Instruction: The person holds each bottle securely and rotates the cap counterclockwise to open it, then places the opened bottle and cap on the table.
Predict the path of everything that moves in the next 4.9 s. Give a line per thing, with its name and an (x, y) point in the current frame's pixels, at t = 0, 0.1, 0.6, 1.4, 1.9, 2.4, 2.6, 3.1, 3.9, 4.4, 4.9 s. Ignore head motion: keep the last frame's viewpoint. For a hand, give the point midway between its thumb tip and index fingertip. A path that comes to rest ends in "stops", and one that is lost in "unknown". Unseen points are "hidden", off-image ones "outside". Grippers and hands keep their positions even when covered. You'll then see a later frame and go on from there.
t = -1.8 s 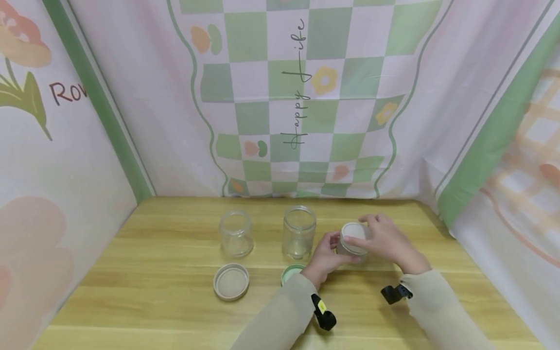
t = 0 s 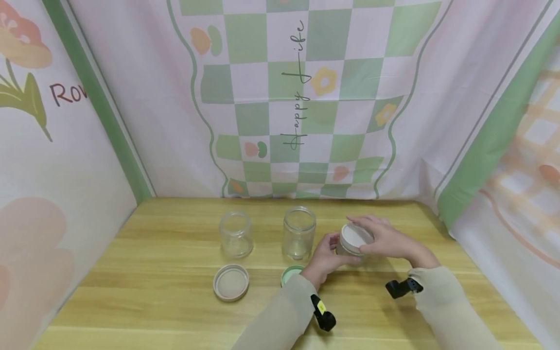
white and beige jar lid: (356, 235) (356, 235) (355, 235) (355, 234) (356, 234) (355, 235) (355, 234) (356, 235) (361, 230) (366, 235) (372, 242)
right hand: (365, 234) (364, 233) (359, 228) (360, 232) (362, 233) (359, 230) (359, 230) (360, 232) (365, 227) (372, 231) (378, 240)

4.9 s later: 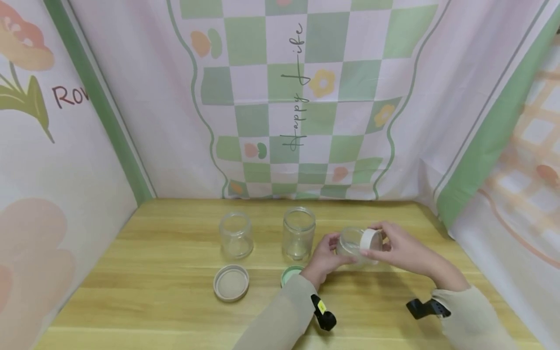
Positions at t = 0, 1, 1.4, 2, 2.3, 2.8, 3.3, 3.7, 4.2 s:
white and beige jar lid: (371, 242) (368, 273) (365, 281) (367, 286) stops
left hand: (362, 246) (362, 246) (362, 247) (362, 246) (361, 247) (361, 246) (358, 245) (361, 251) (345, 251)
right hand: (377, 240) (383, 270) (380, 277) (378, 285) (377, 287) (376, 287) (377, 266) (378, 258) (379, 252)

